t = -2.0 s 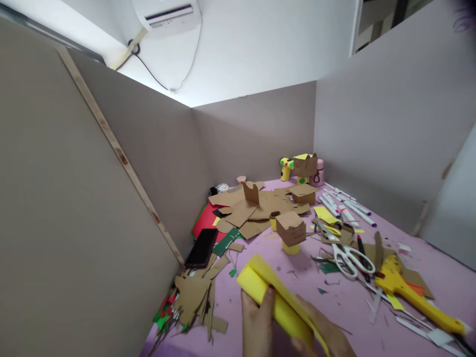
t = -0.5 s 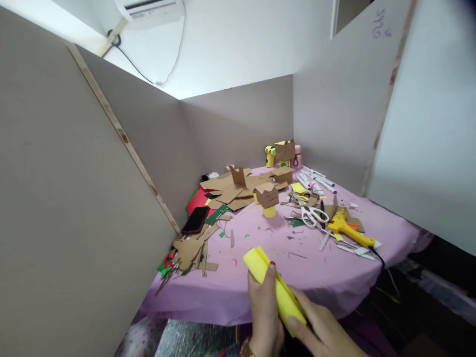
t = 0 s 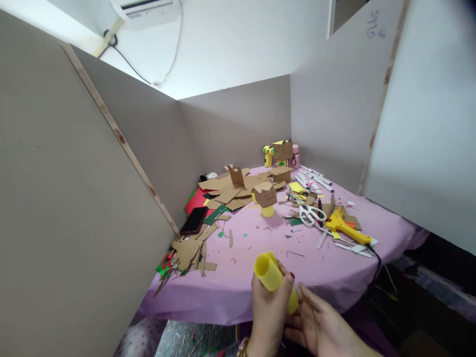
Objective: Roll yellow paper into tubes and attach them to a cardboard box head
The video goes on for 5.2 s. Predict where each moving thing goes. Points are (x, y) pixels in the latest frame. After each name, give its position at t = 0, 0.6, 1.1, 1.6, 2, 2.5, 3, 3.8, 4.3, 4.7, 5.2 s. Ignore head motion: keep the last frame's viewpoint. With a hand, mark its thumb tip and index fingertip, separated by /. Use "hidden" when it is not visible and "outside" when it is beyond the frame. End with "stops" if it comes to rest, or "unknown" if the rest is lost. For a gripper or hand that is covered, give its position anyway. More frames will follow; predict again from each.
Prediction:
yellow paper sheet: (275, 281) (293, 300) (265, 286) (288, 283) (282, 264) (293, 283) (284, 272) (284, 281) (287, 283) (289, 264) (279, 276)
left hand: (290, 272)/(279, 269) (317, 302)/(304, 296) (262, 264)/(258, 265) (253, 260)/(250, 257) (246, 256)/(252, 254) (273, 304)/(269, 264) (257, 280)/(247, 248) (254, 271)/(254, 270) (246, 265)/(250, 260) (260, 277)/(259, 276) (231, 258)/(233, 263)
right hand: (296, 283)/(279, 294) (294, 291)/(272, 297) (304, 292)/(289, 280) (313, 297)/(299, 283) (308, 268)/(302, 253) (310, 242)/(310, 238) (308, 243)/(308, 243) (309, 249)/(308, 248) (317, 249)/(311, 247) (315, 239)/(313, 233) (300, 279)/(295, 273)

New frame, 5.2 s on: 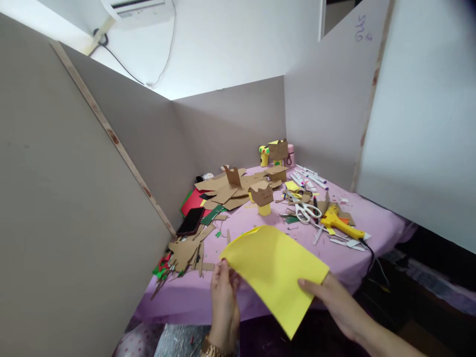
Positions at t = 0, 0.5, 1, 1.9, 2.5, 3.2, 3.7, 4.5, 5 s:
yellow paper sheet: (277, 273) (262, 283) (254, 257) (257, 252) (257, 252) (257, 256) stops
left hand: (229, 257)/(231, 262) (258, 224)/(260, 224) (271, 286)/(275, 265) (234, 265)/(236, 273) (231, 261)/(227, 258) (236, 272)/(238, 273) (232, 273)/(236, 279) (234, 275)/(234, 288) (233, 273)/(235, 278)
right hand: (297, 275)/(292, 269) (285, 247)/(281, 234) (292, 259)/(288, 239) (282, 245)/(276, 249) (278, 241)/(280, 246) (286, 252)/(286, 258) (288, 253)/(292, 261) (291, 257)/(296, 266) (292, 254)/(296, 263)

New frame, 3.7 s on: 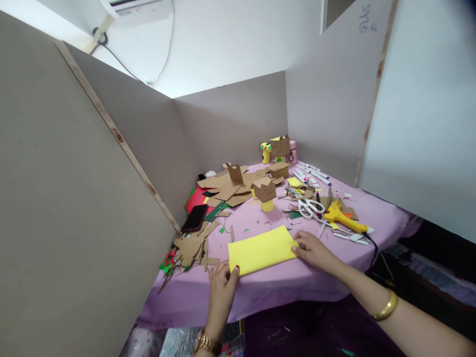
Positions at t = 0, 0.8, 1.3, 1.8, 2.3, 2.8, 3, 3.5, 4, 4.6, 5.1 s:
yellow paper sheet: (262, 250) (263, 250) (264, 250) (266, 251) (266, 250) (266, 250) (266, 251) (266, 252) (262, 251) (272, 259) (270, 256)
left hand: (237, 266)/(240, 272) (238, 269)/(239, 281) (238, 267)/(239, 271) (240, 267)/(248, 248) (259, 288)/(270, 266) (241, 283)/(250, 268) (238, 289)/(241, 269) (258, 293)/(258, 271) (246, 279)/(248, 272) (269, 299)/(272, 311) (273, 293)/(277, 294)
right hand: (291, 247)/(295, 254) (294, 251)/(299, 259) (295, 248)/(299, 257) (302, 253)/(294, 240) (260, 291)/(261, 263) (297, 283)/(297, 259) (303, 280)/(300, 259) (298, 284)/(287, 263) (284, 266)/(280, 258) (277, 282)/(271, 281) (296, 291)/(288, 292)

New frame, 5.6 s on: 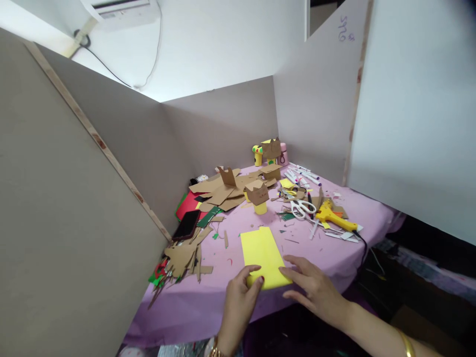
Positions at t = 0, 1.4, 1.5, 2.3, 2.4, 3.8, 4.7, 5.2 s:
yellow paper sheet: (264, 258) (257, 248) (257, 248) (258, 243) (258, 243) (259, 241) stops
left hand: (261, 275)/(261, 270) (263, 265)/(263, 259) (262, 264)/(262, 259) (268, 260)/(269, 258) (267, 258)/(269, 256) (268, 250)/(270, 248) (261, 243)/(263, 243) (264, 243)/(266, 245)
right hand: (287, 286)/(278, 272) (272, 261)/(271, 258) (272, 258)/(271, 257) (270, 257)/(267, 255) (269, 255)/(266, 252) (268, 246)/(266, 249) (262, 243)/(260, 238) (266, 241)/(264, 241)

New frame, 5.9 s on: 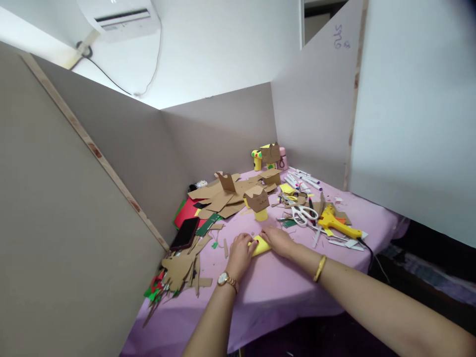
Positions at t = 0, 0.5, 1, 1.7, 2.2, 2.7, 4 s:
yellow paper sheet: (260, 245) (257, 246) (257, 253) (262, 285) (287, 300) (290, 310) (315, 341)
left hand: (257, 242)/(255, 243) (256, 240)/(253, 236) (258, 261)/(257, 252) (279, 280)/(271, 282) (291, 299)/(290, 298) (257, 302)/(277, 298) outside/(304, 349)
right hand: (260, 239)/(259, 233) (256, 236)/(256, 229) (264, 253)/(262, 253) (287, 286)/(263, 279) (293, 289)/(281, 294) (303, 283)/(303, 293) (329, 306)/(326, 315)

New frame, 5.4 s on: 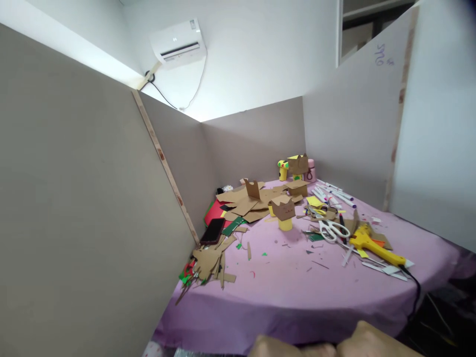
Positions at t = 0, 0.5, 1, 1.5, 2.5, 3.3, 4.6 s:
yellow paper sheet: hidden hidden outside outside (315, 325) (314, 320) (303, 322)

